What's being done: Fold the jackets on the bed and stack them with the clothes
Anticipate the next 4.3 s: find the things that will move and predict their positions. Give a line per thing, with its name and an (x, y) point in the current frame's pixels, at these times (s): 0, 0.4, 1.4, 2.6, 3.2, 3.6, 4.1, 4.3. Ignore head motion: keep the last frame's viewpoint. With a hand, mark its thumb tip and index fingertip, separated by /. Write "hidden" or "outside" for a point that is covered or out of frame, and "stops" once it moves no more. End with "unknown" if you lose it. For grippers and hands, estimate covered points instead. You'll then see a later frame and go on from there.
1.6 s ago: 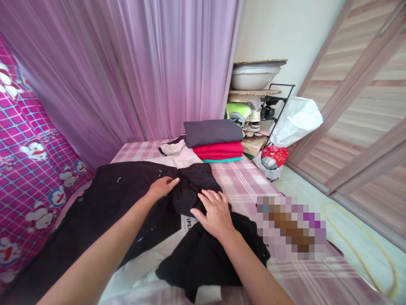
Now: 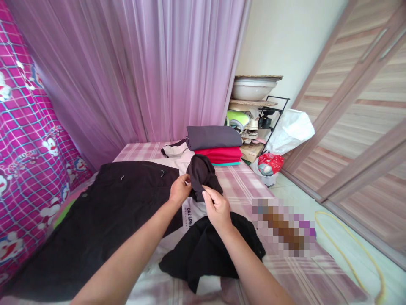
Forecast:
left hand: (196, 184)/(195, 183) (193, 188)/(191, 186) (183, 205)/(187, 188) (190, 182)/(188, 176) (195, 187)/(194, 179) (194, 192)/(191, 184) stops
right hand: (205, 191)/(198, 186) (195, 192)/(190, 193) (185, 160)/(187, 163) (194, 183)/(198, 172) (193, 187)/(194, 177) (193, 181)/(197, 172) (200, 180)/(202, 172) (205, 192)/(205, 183)

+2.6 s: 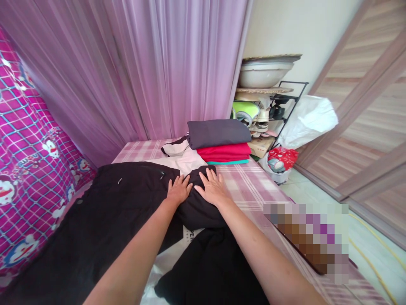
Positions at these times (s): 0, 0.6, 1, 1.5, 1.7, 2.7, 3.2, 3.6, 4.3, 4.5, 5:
black and white hooded jacket: (155, 208) (159, 207) (160, 207) (160, 210) (160, 210) (156, 221) (151, 230) (156, 224) (148, 229) (149, 224) (151, 227)
left hand: (192, 184)/(190, 177) (197, 191)/(196, 181) (196, 196)/(194, 186) (196, 197)/(194, 184) (196, 197)/(193, 184) (194, 194)/(192, 185) (168, 192)/(171, 193) (180, 175)/(177, 177) (128, 194)/(124, 187) (138, 192)/(134, 181) (165, 200)/(166, 188)
right hand: (196, 186)/(200, 173) (195, 190)/(197, 179) (195, 183)/(199, 172) (203, 183)/(205, 173) (209, 196)/(209, 185) (261, 194)/(254, 189) (200, 173)/(203, 168) (214, 243)/(210, 222) (223, 232)/(220, 225) (204, 226)/(199, 210) (172, 232)/(173, 212)

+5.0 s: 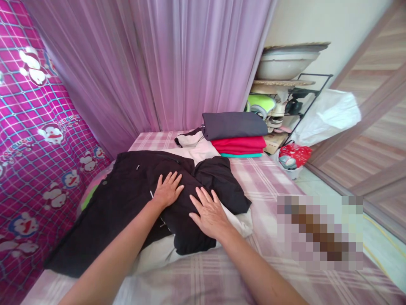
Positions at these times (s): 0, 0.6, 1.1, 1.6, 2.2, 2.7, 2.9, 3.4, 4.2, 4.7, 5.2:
black and white hooded jacket: (169, 208) (170, 203) (166, 203) (166, 205) (164, 193) (171, 188) (171, 187) (178, 197) (174, 195) stops
left hand: (181, 185)/(181, 175) (168, 177)/(166, 170) (157, 185)/(157, 176) (139, 198)/(147, 192) (103, 221)/(116, 214) (126, 196)/(123, 198) (126, 194)/(122, 198) (126, 208)/(121, 215) (122, 208)/(119, 216) (122, 208)/(123, 210) (126, 203)/(129, 201)
right hand: (190, 213)/(190, 196) (189, 214)/(189, 196) (182, 174)/(184, 169) (219, 146)/(219, 143) (236, 142)/(238, 138) (234, 179)/(236, 175) (234, 196)/(236, 187) (245, 207)/(243, 196) (214, 121)/(215, 109) (213, 170)/(209, 157) (211, 188)/(209, 177)

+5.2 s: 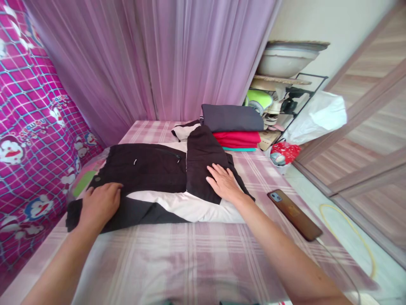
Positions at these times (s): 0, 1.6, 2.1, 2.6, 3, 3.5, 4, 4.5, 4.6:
right hand: (206, 177)/(205, 167) (220, 178)/(217, 170) (244, 187)/(241, 189) (244, 190)/(244, 195) (247, 190)/(249, 194) (212, 189)/(208, 176) (209, 190)/(207, 179) (214, 184)/(212, 176) (217, 182)/(214, 175)

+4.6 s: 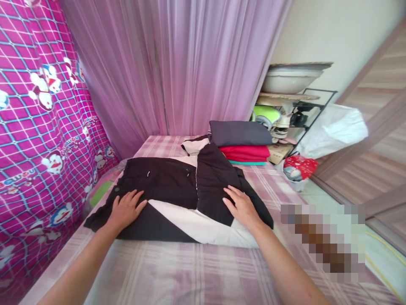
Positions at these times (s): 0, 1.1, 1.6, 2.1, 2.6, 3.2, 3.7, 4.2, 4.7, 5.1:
left hand: (143, 201)/(143, 192) (125, 195)/(127, 185) (147, 196)/(149, 180) (165, 196)/(165, 188) (180, 200)/(178, 189) (205, 198)/(202, 188) (177, 201)/(174, 189) (179, 199)/(175, 188) (179, 198)/(175, 187) (175, 198)/(174, 189)
right hand: (226, 197)/(223, 189) (181, 215)/(175, 208) (201, 205)/(200, 194) (192, 201)/(191, 191) (211, 208)/(208, 195) (225, 211)/(218, 198) (225, 212)/(219, 200) (225, 209)/(221, 198) (214, 198)/(212, 189) (201, 212)/(202, 200)

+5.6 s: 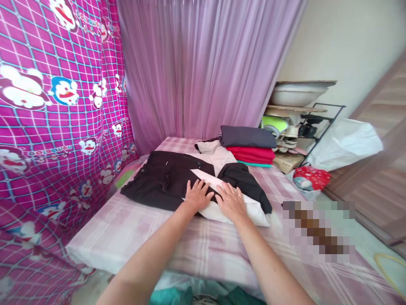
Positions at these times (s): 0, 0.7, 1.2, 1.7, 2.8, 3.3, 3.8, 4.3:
black and white hooded jacket: (192, 181) (192, 181) (192, 181) (192, 181) (196, 179) (195, 180) (195, 184) (202, 181)
left hand: (212, 192)/(209, 184) (174, 186)/(172, 178) (173, 187)/(173, 178) (178, 171)/(172, 175) (199, 143)/(195, 140) (197, 158)/(195, 156) (197, 174)/(203, 173) (174, 156)/(176, 147)
right hand: (217, 195)/(216, 186) (203, 185)/(205, 181) (211, 188)/(210, 183) (239, 168)/(237, 172) (229, 170)/(229, 167) (236, 165)/(234, 162) (209, 164)/(214, 160) (251, 156)/(249, 155)

